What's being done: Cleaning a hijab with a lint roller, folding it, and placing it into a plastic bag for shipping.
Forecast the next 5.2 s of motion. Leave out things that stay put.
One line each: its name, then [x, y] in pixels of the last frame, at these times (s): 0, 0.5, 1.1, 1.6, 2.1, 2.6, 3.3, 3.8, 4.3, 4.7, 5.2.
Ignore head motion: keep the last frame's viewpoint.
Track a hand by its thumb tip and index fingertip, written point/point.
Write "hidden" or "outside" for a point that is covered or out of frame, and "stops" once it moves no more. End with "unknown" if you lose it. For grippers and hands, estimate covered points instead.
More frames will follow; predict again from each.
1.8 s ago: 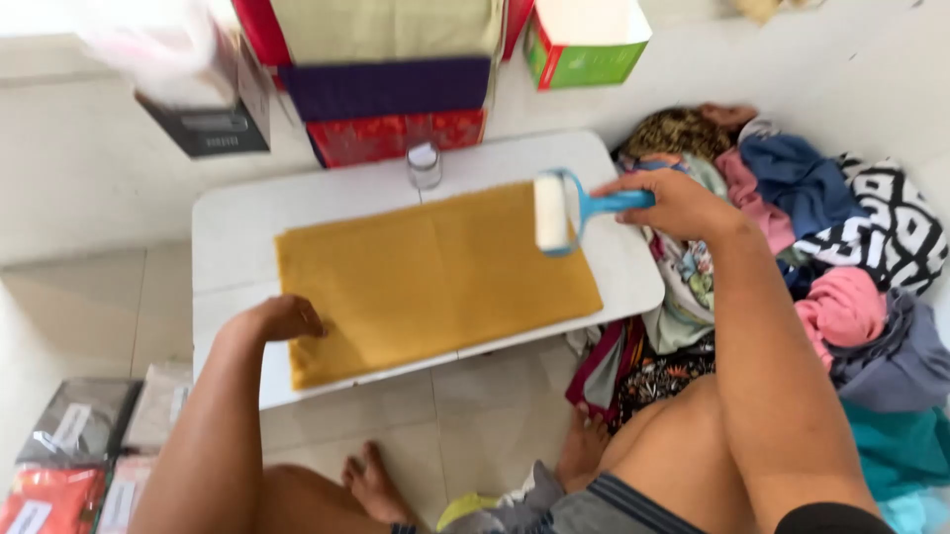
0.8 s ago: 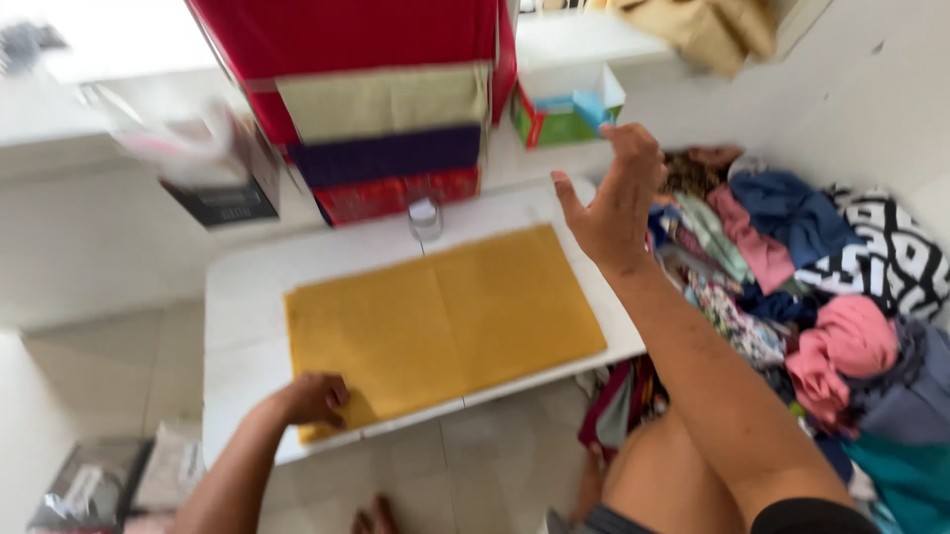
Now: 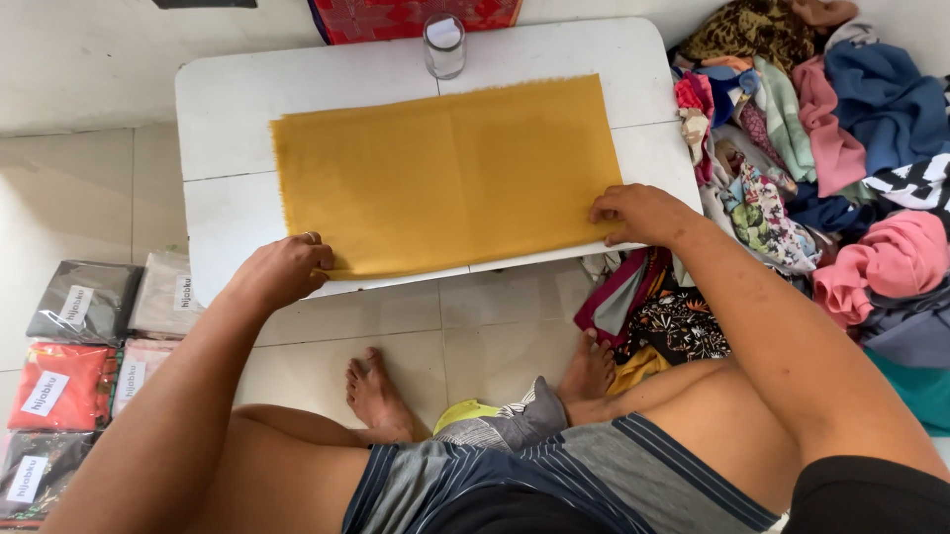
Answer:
left hand: [319, 282]/[320, 271] [304, 295]/[309, 286] [285, 186]/[283, 176] [282, 166]/[289, 162] [284, 155]/[291, 153] [333, 195]/[332, 176] [307, 178]/[304, 144] [324, 247]/[325, 211] [283, 226]/[300, 214] [289, 244]/[303, 233] [342, 219]/[347, 175]
right hand: [609, 245]/[597, 220] [620, 239]/[614, 235] [619, 135]/[609, 128] [604, 105]/[591, 105] [605, 117]/[599, 117] [538, 160]/[540, 133] [572, 163]/[592, 113] [586, 214]/[589, 167] [612, 179]/[603, 169] [611, 192]/[604, 187] [536, 201]/[539, 146]

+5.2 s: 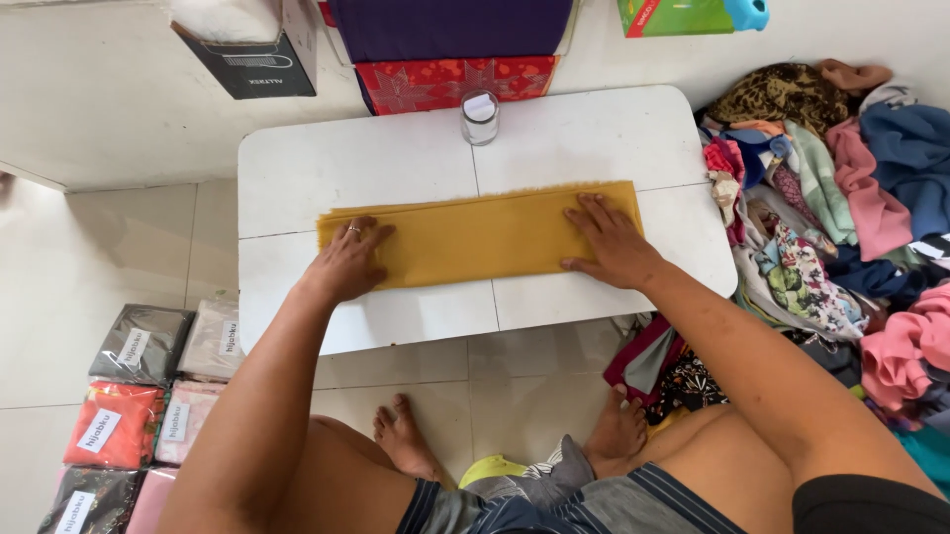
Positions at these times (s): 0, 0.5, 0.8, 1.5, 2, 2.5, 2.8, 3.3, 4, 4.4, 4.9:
blue lint roller: [745, 10] [745, 10] [745, 10] [544, 184] [517, 216] [574, 210] [625, 204] [649, 206] [586, 236] [606, 237] [665, 212]
left hand: [379, 273]/[386, 233] [378, 273]/[382, 234] [410, 250]/[417, 218] [434, 252]/[443, 239] [435, 258]/[443, 230] [439, 252]/[446, 222] [440, 254]/[444, 223] [431, 254]/[429, 227] [427, 264]/[428, 234] stops
right hand: [564, 264]/[567, 212] [572, 273]/[578, 211] [692, 53]/[755, 17] [579, 186]/[565, 165] [555, 216]/[531, 199] [603, 209]/[588, 193] [656, 203]/[642, 186] [678, 203]/[667, 185] [618, 242]/[605, 222] [639, 245]/[627, 224] [702, 223]/[695, 199]

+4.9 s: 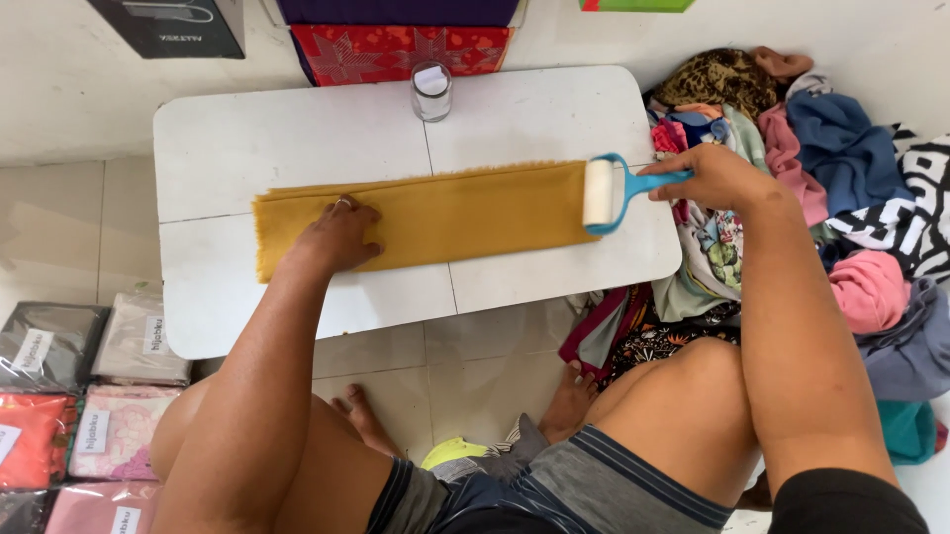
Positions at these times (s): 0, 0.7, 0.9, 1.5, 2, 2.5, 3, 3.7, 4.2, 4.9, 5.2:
blue lint roller: [617, 190] [464, 203] [556, 187] [458, 200] [383, 213] [300, 220] [391, 225] [323, 255] [276, 267] [302, 218] [357, 210]
left hand: [376, 249]/[373, 218] [359, 249]/[354, 215] [355, 250]/[348, 211] [273, 233]/[232, 234] [272, 253]/[254, 231] [254, 245]/[246, 230] [270, 232]/[261, 212] [276, 227]/[259, 206] [271, 229]/[268, 205] [288, 225]/[279, 209] [306, 239]/[305, 215]
right hand: [652, 200]/[645, 176] [491, 199]/[475, 184] [589, 191]/[576, 173] [484, 201]/[472, 181] [404, 209]/[394, 194] [320, 215]/[309, 201] [416, 222]/[410, 203] [343, 252]/[331, 239] [301, 258]/[286, 243] [327, 214]/[307, 201] [387, 209]/[366, 193]

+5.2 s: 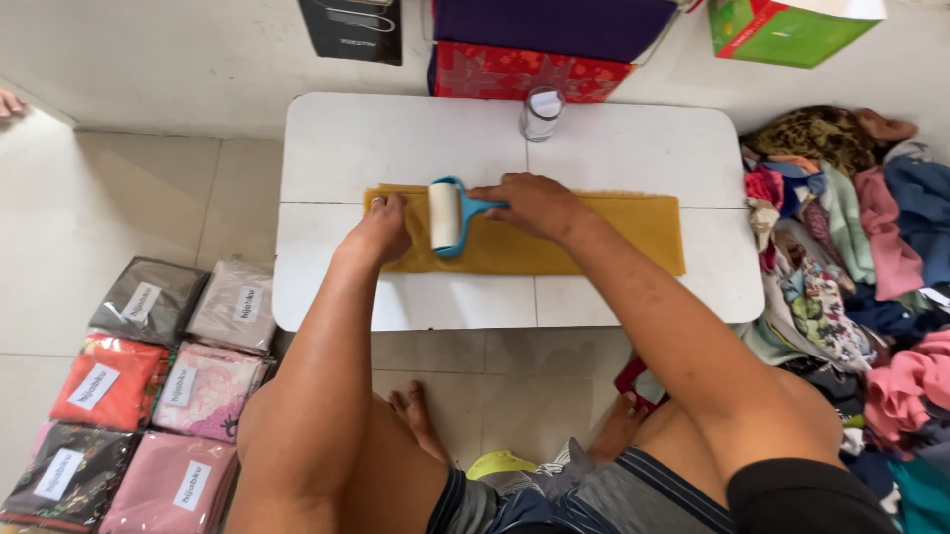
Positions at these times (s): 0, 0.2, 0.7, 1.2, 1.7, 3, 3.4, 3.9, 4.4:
blue lint roller: [459, 212] [553, 217] [646, 217] [662, 213] [606, 252] [431, 237] [403, 230] [543, 208] [416, 188]
left hand: [395, 232]/[396, 208] [406, 243]/[403, 221] [405, 239]/[395, 209] [405, 243]/[397, 204] [402, 254]/[396, 203] [400, 193]/[394, 166] [403, 188]/[392, 166] [408, 184]/[397, 159] [397, 179]/[386, 155]
right hand: [488, 215]/[469, 197] [586, 219]/[568, 203] [681, 218]/[666, 204] [707, 223]/[691, 201] [644, 259]/[627, 238] [441, 235]/[435, 225] [411, 241]/[413, 232] [561, 204]/[552, 192] [411, 194]/[408, 182]

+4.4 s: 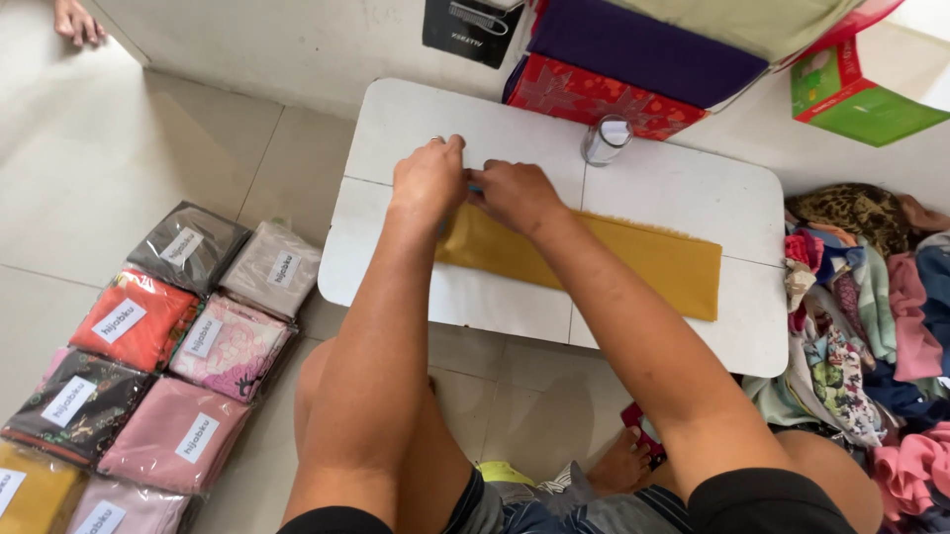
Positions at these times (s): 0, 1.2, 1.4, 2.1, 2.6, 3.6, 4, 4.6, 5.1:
mustard yellow hijab: [579, 255] [579, 255] [579, 255] [579, 255] [598, 256] [605, 224] [577, 253] [561, 258] [585, 263]
blue lint roller: [472, 191] [935, 113] [912, 100] [912, 100] [912, 100] [912, 100] [912, 100] [912, 100] [909, 108]
left hand: [462, 179]/[455, 155] [497, 256]/[499, 237] [494, 259]/[498, 232] [479, 222]/[497, 195] [465, 205]/[488, 173] [446, 209]/[459, 205] [449, 250]/[435, 250] [415, 258]/[416, 206] [539, 284]/[549, 256]
right hand: [473, 195]/[470, 183] outside outside [703, 259]/[743, 254] [704, 262]/[697, 238] [733, 277]/[727, 268] [692, 310]/[697, 307] [691, 326]/[678, 262] [900, 100]/outside

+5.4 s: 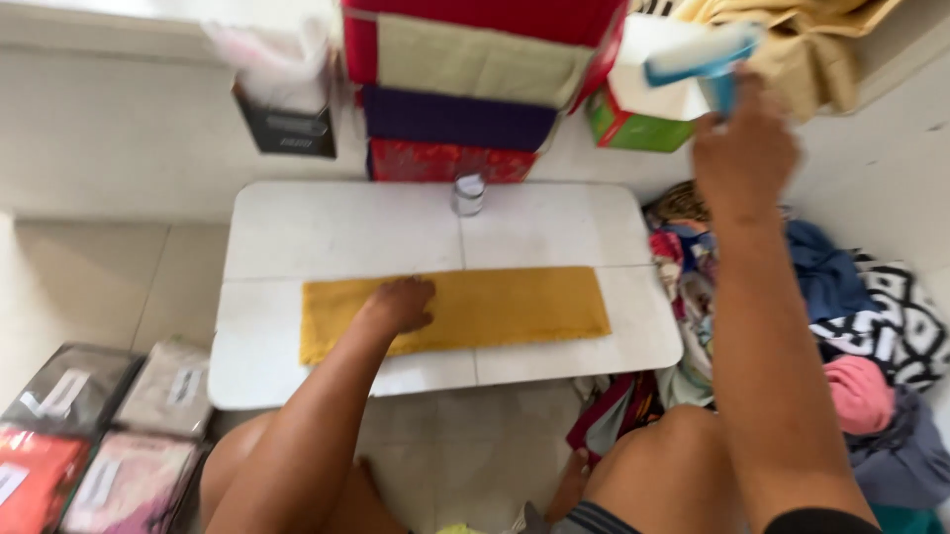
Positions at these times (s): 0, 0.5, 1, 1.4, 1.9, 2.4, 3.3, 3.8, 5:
blue lint roller: [710, 65] [498, 284] [512, 280] [589, 284] [585, 282] [483, 307] [505, 297] [340, 324] [333, 294]
left hand: [422, 315]/[424, 299] [405, 326]/[413, 293] [400, 324]/[411, 289] [405, 323]/[415, 289] [368, 345]/[375, 322] [361, 337]/[365, 328] [360, 297]/[347, 278] [357, 274]/[344, 249] [299, 264]/[303, 259]
right hand: [722, 117]/[742, 69] [523, 281]/[511, 269] [542, 278]/[521, 264] [623, 286]/[601, 270] [617, 287]/[598, 267] [517, 309]/[495, 292] [536, 300]/[518, 282] [366, 326]/[350, 310] [359, 293]/[336, 280]

